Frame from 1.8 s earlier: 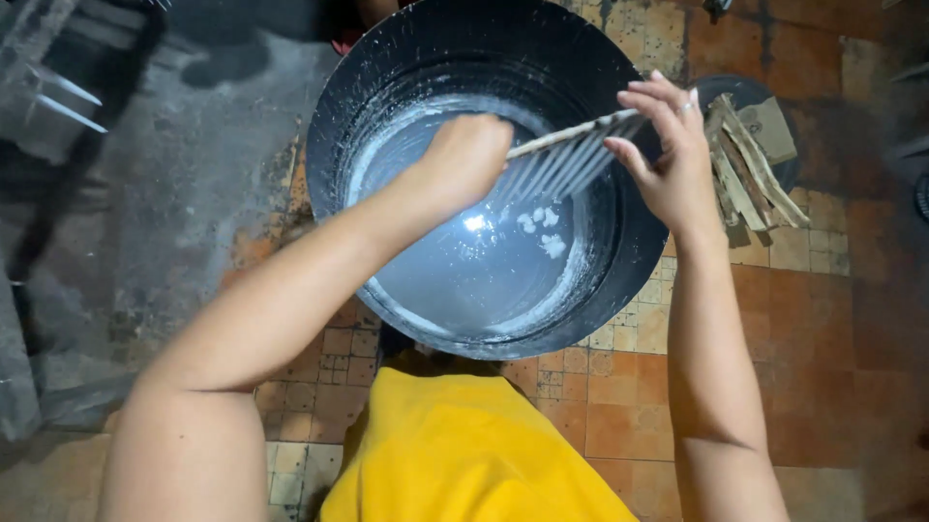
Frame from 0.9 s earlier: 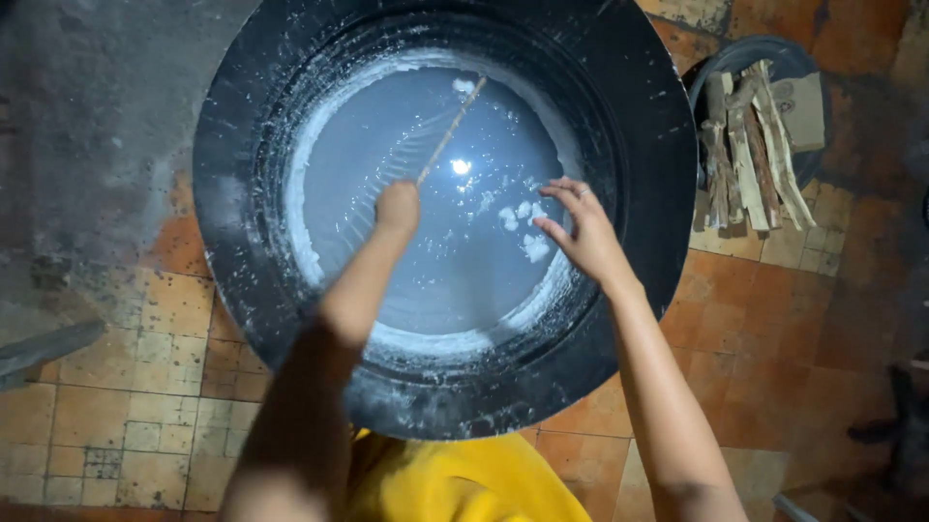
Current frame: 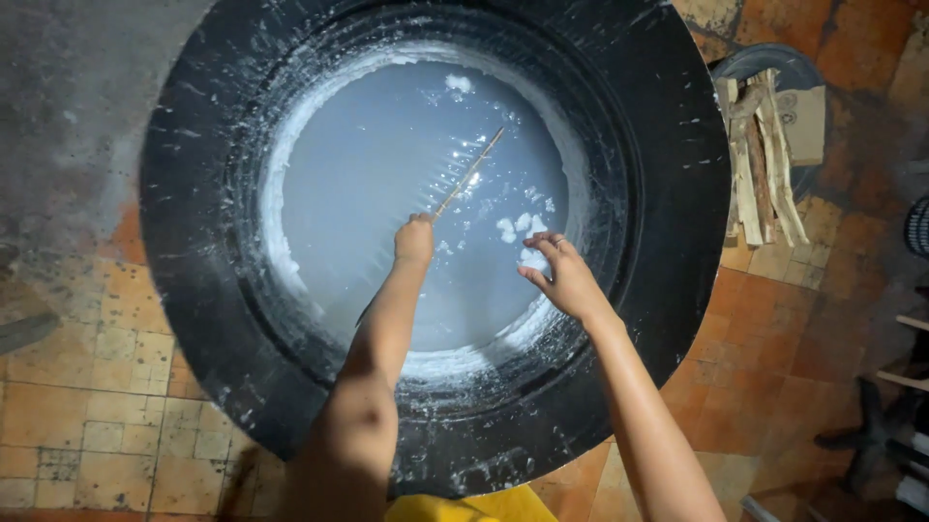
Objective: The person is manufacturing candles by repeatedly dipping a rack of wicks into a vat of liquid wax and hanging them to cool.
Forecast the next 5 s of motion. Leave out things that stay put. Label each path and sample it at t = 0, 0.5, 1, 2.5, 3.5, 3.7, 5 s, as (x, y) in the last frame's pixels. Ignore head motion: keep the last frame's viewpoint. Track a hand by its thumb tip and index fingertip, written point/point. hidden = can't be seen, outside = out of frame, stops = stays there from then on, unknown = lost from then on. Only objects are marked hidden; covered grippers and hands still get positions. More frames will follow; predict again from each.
wooden stick with hanging candle wicks: (431, 219) (393, 200) (403, 260) outside outside (315, 490) (358, 400)
left hand: (422, 227)/(422, 227) (392, 196)/(393, 199) (417, 287)/(403, 254) outside outside (331, 514)/(300, 485) (368, 413)/(355, 388)
right hand: (520, 270)/(523, 245) (510, 310)/(514, 280) (624, 296)/(683, 252) outside (439, 502)/(485, 444) outside outside

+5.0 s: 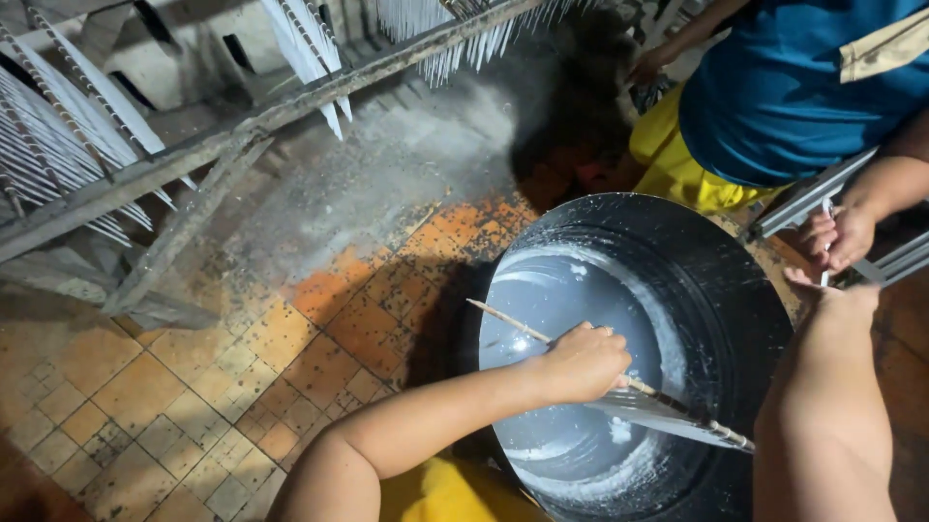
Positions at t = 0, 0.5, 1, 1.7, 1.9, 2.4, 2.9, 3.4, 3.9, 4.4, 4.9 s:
wooden stick with hanging candle wicks: (617, 377) (613, 371) (635, 335) (710, 272) (722, 264) (708, 253) (728, 249) (726, 246) (702, 276) (632, 291) (565, 350)
wax-coated metal ladle: (827, 246) (876, 367) outside (640, 394) (606, 342) (617, 337) (641, 410) (582, 328) (547, 411) (627, 469) (670, 457)
left hand: (623, 383)/(615, 371) (616, 376)/(610, 362) (650, 338)/(630, 334) (723, 283)/(710, 276) (734, 272)/(724, 266) (717, 263)/(703, 257) (742, 261)/(732, 251) (740, 260)/(732, 249) (711, 287)/(703, 277) (632, 297)/(627, 289) (567, 353)/(561, 348)

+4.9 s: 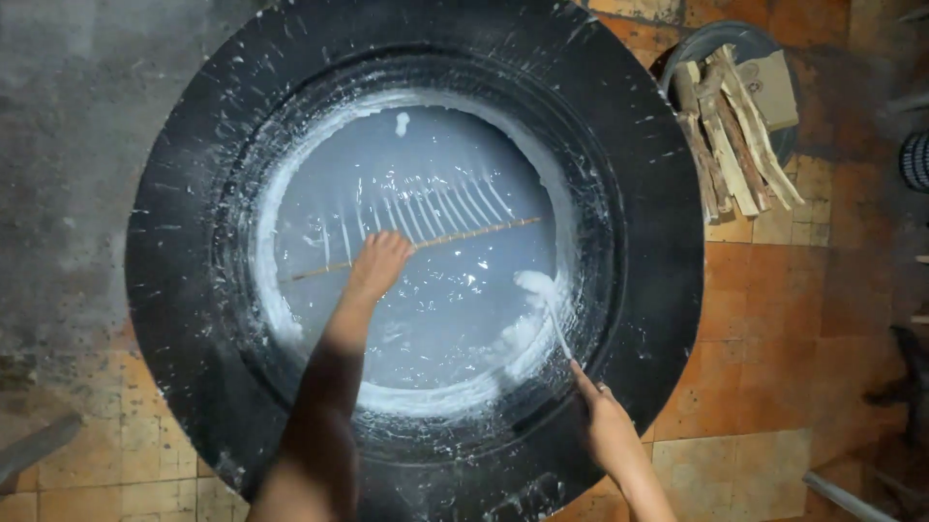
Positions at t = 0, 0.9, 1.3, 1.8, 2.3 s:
wooden stick with hanging candle wicks: (409, 248) (404, 217) (424, 206) (362, 382) hidden
wax-coated metal ladle: (560, 334) (590, 311) (664, 351) (679, 415) (642, 421)
left hand: (411, 251)/(403, 247) (404, 223)/(394, 222) (420, 219)/(402, 214) (427, 391)/(331, 377) unknown
right hand: (591, 410)/(572, 358) (574, 409)/(561, 385) (591, 452)/(585, 436) (558, 497)/(559, 511) (547, 487)/(547, 495)

